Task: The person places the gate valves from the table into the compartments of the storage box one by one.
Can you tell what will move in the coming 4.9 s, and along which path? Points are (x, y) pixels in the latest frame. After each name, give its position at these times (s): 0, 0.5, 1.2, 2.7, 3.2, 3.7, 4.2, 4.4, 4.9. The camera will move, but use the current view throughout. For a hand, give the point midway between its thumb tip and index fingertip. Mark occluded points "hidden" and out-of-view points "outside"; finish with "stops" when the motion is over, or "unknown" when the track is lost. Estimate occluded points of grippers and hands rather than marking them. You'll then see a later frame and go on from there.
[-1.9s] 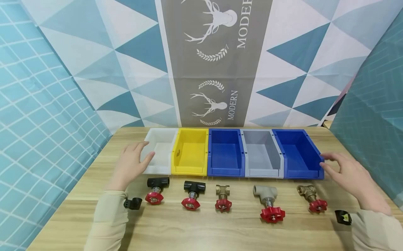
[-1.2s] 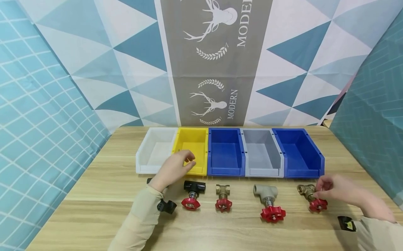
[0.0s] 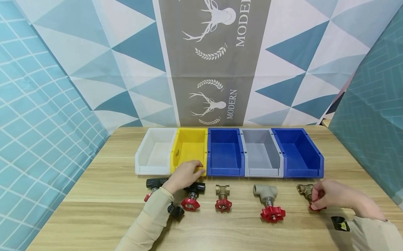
brass gate valve with red handwheel: (311, 196) (310, 194) (311, 188) (312, 177) (312, 166) (304, 160) (299, 159) (297, 160) (295, 161)
right hand: (313, 206) (313, 204) (312, 196) (310, 173) (311, 163) (305, 156) (298, 157) (297, 157) (293, 158)

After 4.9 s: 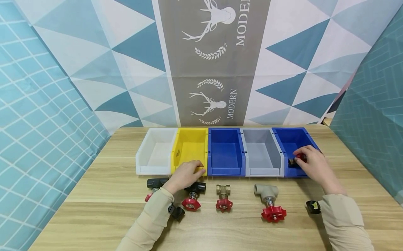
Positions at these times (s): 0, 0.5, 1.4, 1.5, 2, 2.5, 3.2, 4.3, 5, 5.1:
right hand: (294, 158) (294, 159) (293, 163) (292, 163) (292, 164) (293, 164) (295, 160) (278, 184) (264, 210) (263, 213)

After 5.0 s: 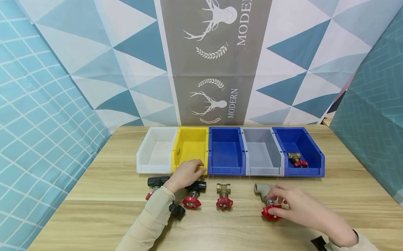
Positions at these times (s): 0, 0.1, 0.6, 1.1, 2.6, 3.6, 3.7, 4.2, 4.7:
gray gate valve with red handwheel: (269, 201) (269, 201) (268, 200) (268, 200) (268, 191) (269, 181) (269, 179) (268, 166) (264, 159)
right hand: (265, 209) (264, 211) (263, 217) (264, 218) (264, 198) (264, 183) (263, 181) (262, 167) (259, 160)

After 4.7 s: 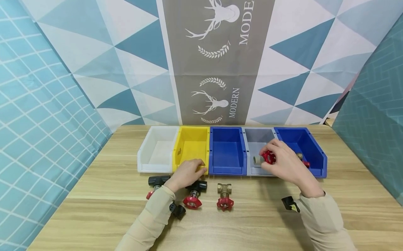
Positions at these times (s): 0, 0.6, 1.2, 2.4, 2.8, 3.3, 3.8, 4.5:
right hand: (261, 160) (259, 156) (258, 155) (253, 157) (253, 158) (253, 158) (254, 159) (254, 161)

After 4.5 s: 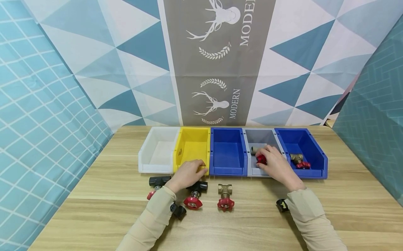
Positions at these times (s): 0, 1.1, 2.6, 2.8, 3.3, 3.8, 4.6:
right hand: (254, 162) (255, 165) (250, 158) (244, 164) (230, 180) (221, 194) (217, 207)

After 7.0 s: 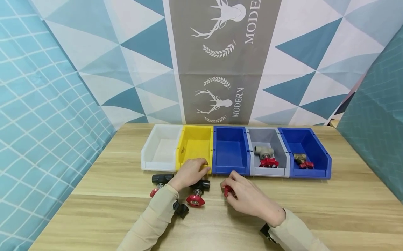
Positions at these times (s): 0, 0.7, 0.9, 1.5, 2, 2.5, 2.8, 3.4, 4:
brass gate valve with red handwheel: (228, 190) (229, 189) (230, 187) (234, 179) (235, 167) (233, 160) (232, 158) (227, 155) (226, 155)
right hand: (222, 193) (222, 193) (223, 190) (228, 179) (229, 167) (225, 158) (223, 156) (219, 155) (218, 155)

